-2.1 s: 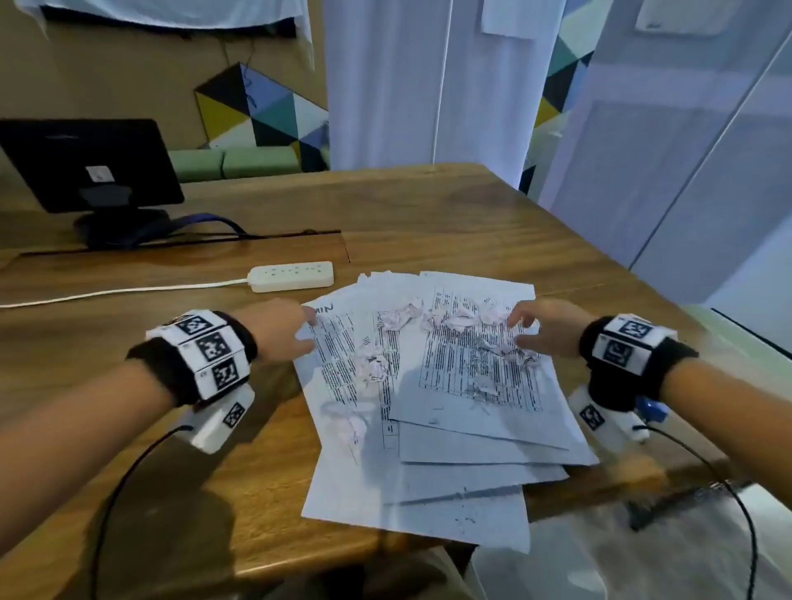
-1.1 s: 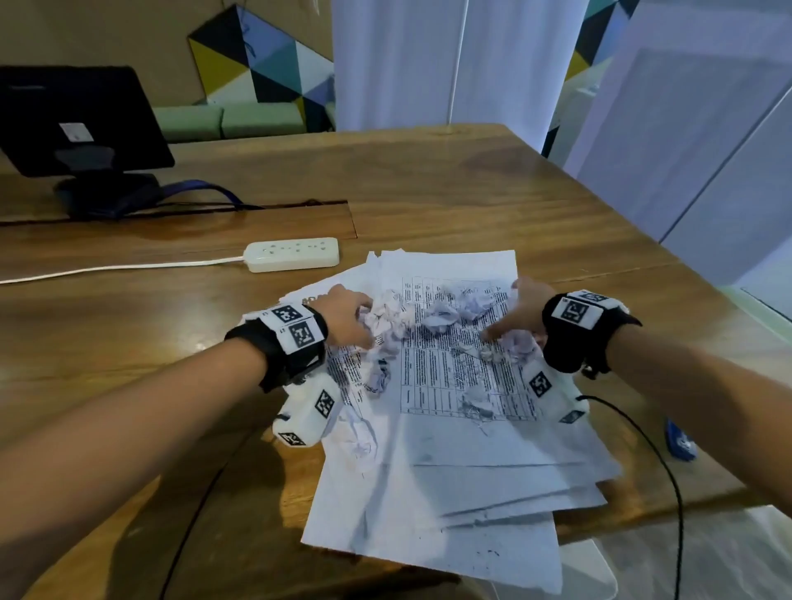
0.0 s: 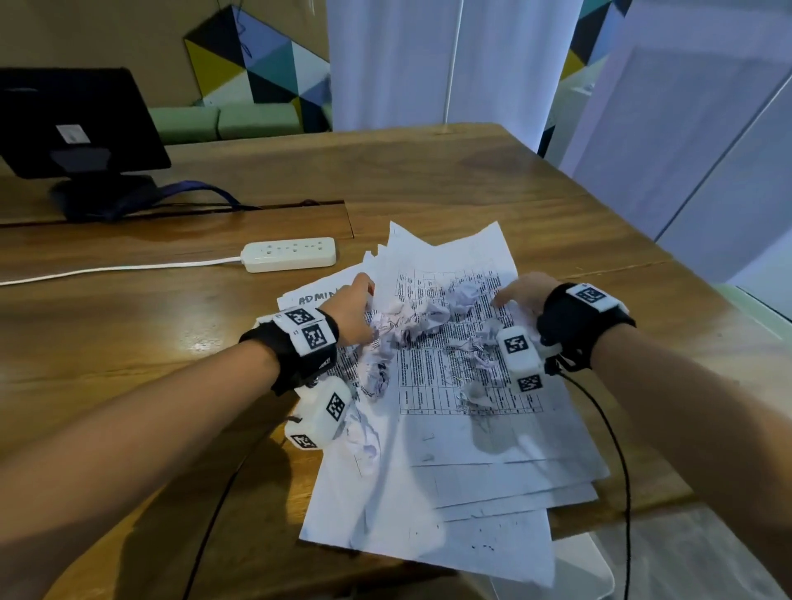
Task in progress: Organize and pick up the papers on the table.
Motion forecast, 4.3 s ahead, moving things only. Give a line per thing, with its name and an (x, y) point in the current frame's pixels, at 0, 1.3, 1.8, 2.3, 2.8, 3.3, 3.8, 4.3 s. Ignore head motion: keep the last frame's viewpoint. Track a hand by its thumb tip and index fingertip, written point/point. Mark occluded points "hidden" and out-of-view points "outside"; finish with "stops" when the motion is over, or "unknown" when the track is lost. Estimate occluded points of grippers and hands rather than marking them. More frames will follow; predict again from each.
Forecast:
stack of printed papers: (443, 390) (444, 302) (458, 228) (463, 178) (439, 172) (462, 109) (479, 73) (435, 48)
elongated crumpled white paper: (361, 438) (363, 395) (359, 384) (346, 395) (350, 396) (341, 399) stops
crumpled printed paper ball: (375, 367) hidden hidden hidden hidden (394, 325) (399, 316) (399, 316)
crumpled white paper ball: hidden (475, 349) (467, 327) (491, 337) (488, 340) (512, 343) stops
left hand: (372, 338)/(368, 296) (398, 228)/(370, 200) (411, 179)/(398, 145) (404, 152)/(385, 118) (387, 150)/(360, 117) (392, 86)/(359, 49) (392, 3)/outside outside
right hand: (500, 302)/(498, 294) (495, 242)/(503, 225) (496, 196)/(534, 182) (512, 187)/(574, 150) (490, 240)/(490, 223) (531, 152)/(541, 126) (567, 84)/(578, 65) (506, 177)/(537, 149)

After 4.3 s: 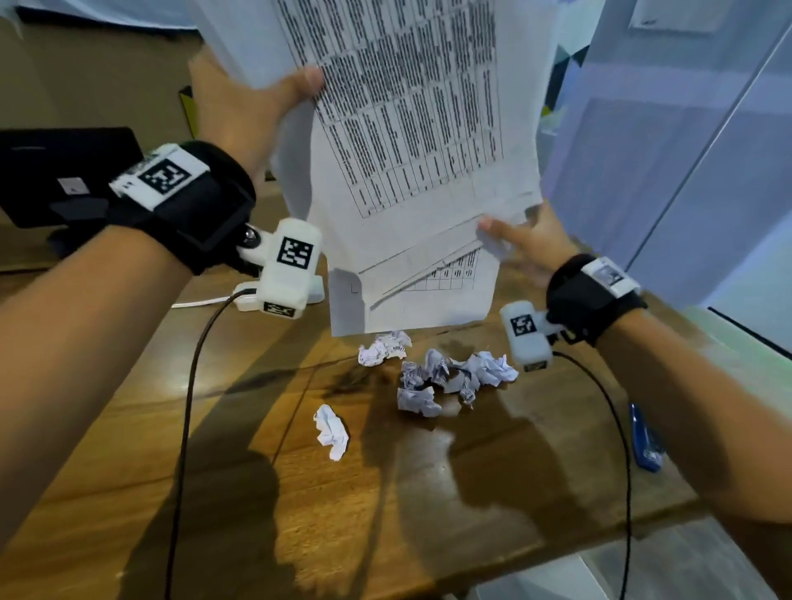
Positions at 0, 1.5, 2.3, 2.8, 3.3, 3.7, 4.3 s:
stack of printed papers: (402, 124) (397, 149) (387, 205) (385, 218) (388, 212) (380, 211) (378, 198)
left hand: (324, 69)/(270, 50) (335, 159)/(306, 127) (348, 198)/(314, 171) (314, 204)/(312, 166) (312, 174)/(302, 150) (304, 186)/(292, 165) (302, 194)/(291, 170)
right hand: (474, 221)/(502, 194) (424, 179)/(439, 152) (438, 181)/(445, 164) (438, 170)/(450, 160) (430, 176)/(454, 158) (430, 188)/(442, 169) (436, 198)/(440, 175)

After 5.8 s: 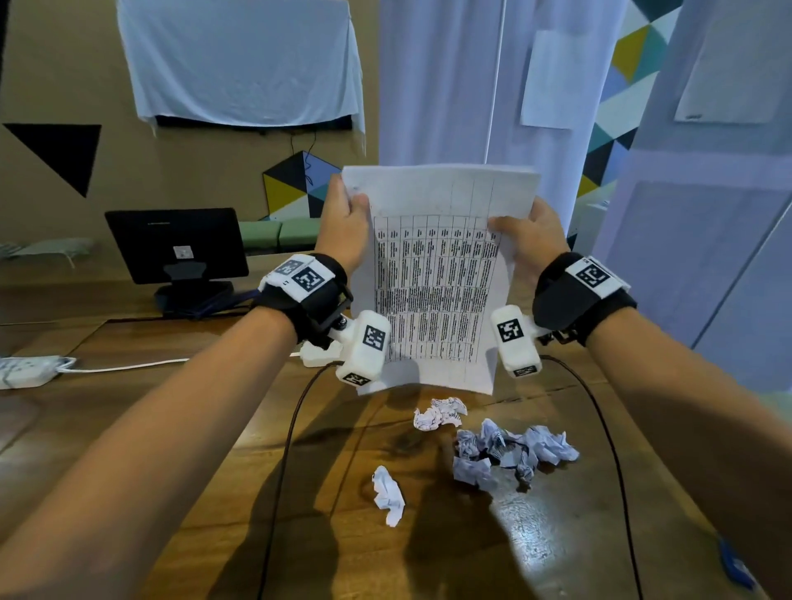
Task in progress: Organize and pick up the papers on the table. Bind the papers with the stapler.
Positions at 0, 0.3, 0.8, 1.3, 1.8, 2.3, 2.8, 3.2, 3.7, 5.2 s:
stack of printed papers: (436, 275) (435, 284) (437, 294) (442, 292) (450, 288) (435, 285) (438, 283) (446, 290) (445, 299) (462, 304)
blue stapler: (735, 565) (735, 565) (735, 565) (735, 565) (735, 565) (735, 565) (740, 532) (642, 403) (520, 130) (372, 145)
left hand: (359, 192)/(364, 184) (373, 216)/(368, 203) (370, 238)/(366, 228) (381, 240)/(375, 228) (393, 251)/(387, 234) (390, 247)/(382, 231) (396, 249)/(387, 232) (397, 253)/(391, 236) (387, 253)/(385, 230) (399, 254)/(384, 212)
right hand: (485, 226)/(494, 202) (486, 246)/(490, 224) (482, 273)/(490, 247) (491, 267)/(491, 247) (500, 280)/(515, 262) (656, 445)/(671, 421) (696, 518)/(708, 500) (600, 384)/(616, 388) (499, 114)/(523, 106) (357, 159)/(375, 172)

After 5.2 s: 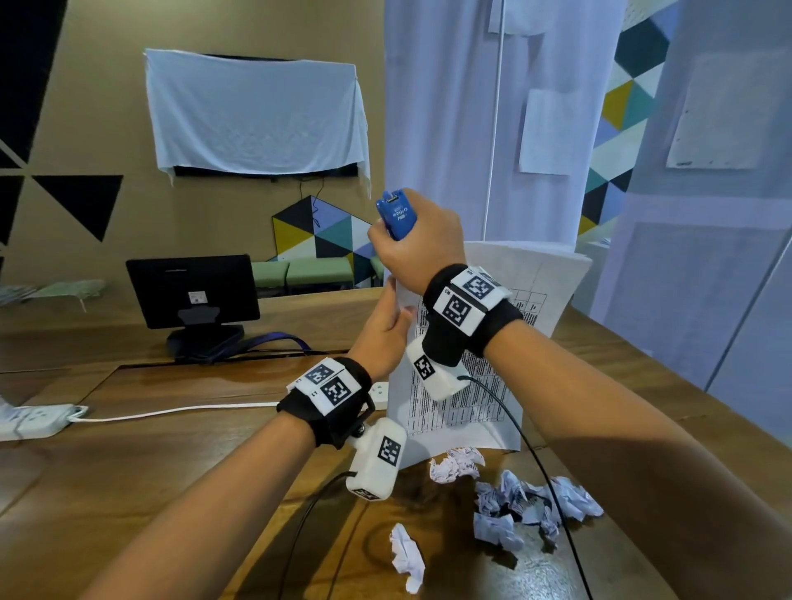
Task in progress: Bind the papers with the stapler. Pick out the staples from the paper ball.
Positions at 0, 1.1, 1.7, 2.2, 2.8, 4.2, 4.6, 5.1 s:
stack of printed papers: (476, 353) (461, 347) (462, 344) (457, 332) (475, 285) (475, 380) (476, 382) (480, 384)
blue stapler: (397, 216) (541, 205) (644, 461) (650, 512) stops
left hand: (414, 304)/(398, 264) (409, 292)/(412, 261) (405, 292)/(407, 255) (398, 278)/(407, 250) (402, 235)/(405, 212) (444, 427)/(439, 409) (451, 436)/(441, 418) (478, 485)/(479, 451)
right hand: (376, 219)/(393, 231) (555, 151)/(545, 167) (591, 429)/(624, 433) (581, 451)/(605, 432) (531, 380)/(526, 364) (549, 402)/(552, 399) (546, 409)/(556, 416) (554, 463)/(547, 444)

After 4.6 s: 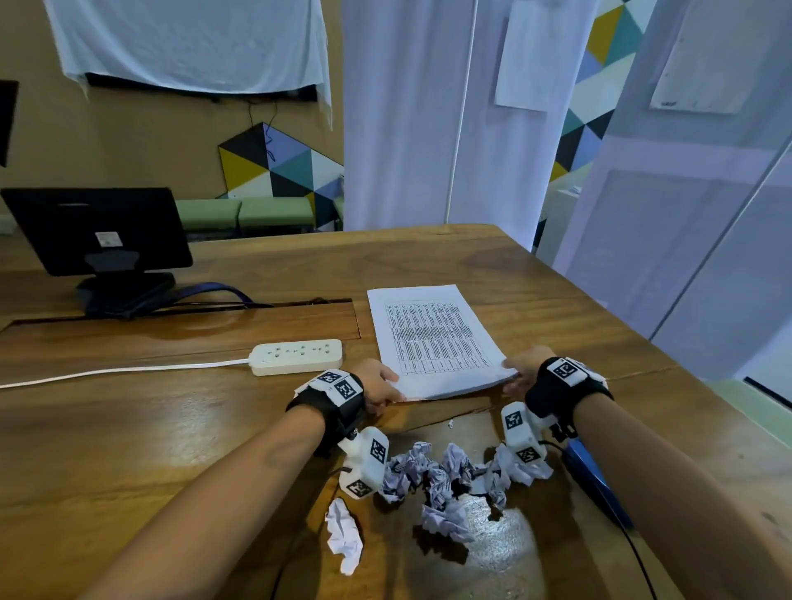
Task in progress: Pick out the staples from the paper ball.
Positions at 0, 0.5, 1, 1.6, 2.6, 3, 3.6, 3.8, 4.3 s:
crumpled printed paper ball: (405, 471) (405, 471) (457, 460) (444, 434) hidden hidden hidden hidden hidden
small crumpled paper ball: (447, 521) (447, 521) (452, 516) (421, 464) (324, 507) stops
crumpled white paper ball: (520, 466) (520, 466) (549, 477) (528, 494) (537, 492) (558, 506) stops
crumpled paper with staples: (460, 469) (460, 469) (504, 477) (486, 490) (483, 489) (496, 489) (497, 489) (497, 486) (490, 500)
left hand: (402, 399)/(393, 378) (423, 460)/(428, 420) (459, 547)/(476, 491) (437, 478)/(439, 460) (487, 493)/(486, 459) (497, 497)/(502, 482) (446, 510)/(456, 491) (443, 506)/(456, 483) (452, 482)/(459, 473)
right hand: (503, 368)/(512, 375) (507, 430)/(501, 409) (537, 480)/(523, 472) (500, 510)/(490, 479) (498, 459)/(498, 461) (538, 474)/(527, 479) (522, 483)/(521, 472) (506, 484)/(495, 462) (526, 457)/(523, 445)

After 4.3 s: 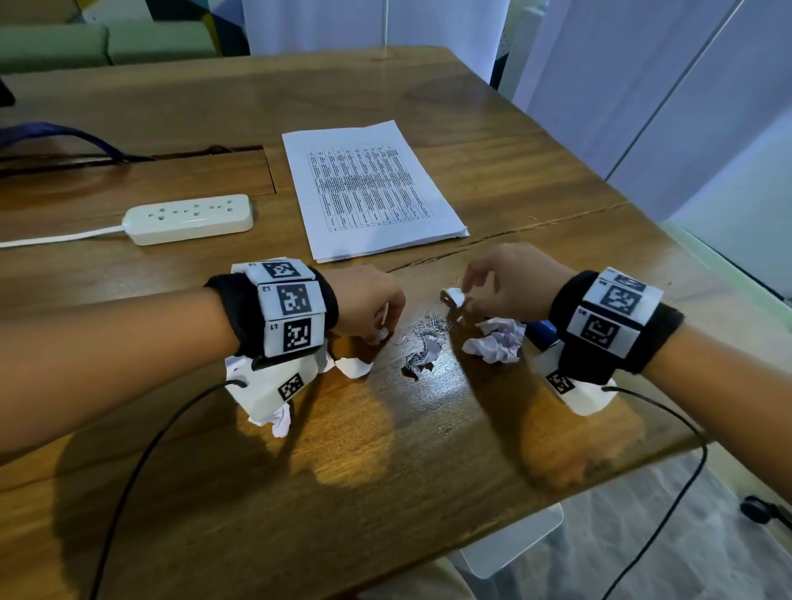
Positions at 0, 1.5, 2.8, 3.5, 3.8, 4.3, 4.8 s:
crumpled paper with staples: (426, 348) (439, 333) (418, 341) stops
left hand: (385, 335)/(393, 326) (406, 363)/(429, 358) (415, 333)/(411, 326) (384, 261)/(417, 254) (391, 269)/(419, 273) (403, 350)/(409, 321) (410, 353)/(412, 321)
right hand: (464, 303)/(461, 292) (483, 346)/(483, 337) (428, 335)/(418, 328) (434, 343)/(414, 312) (429, 352)/(412, 313) (450, 340)/(433, 315) (437, 342)/(431, 325)

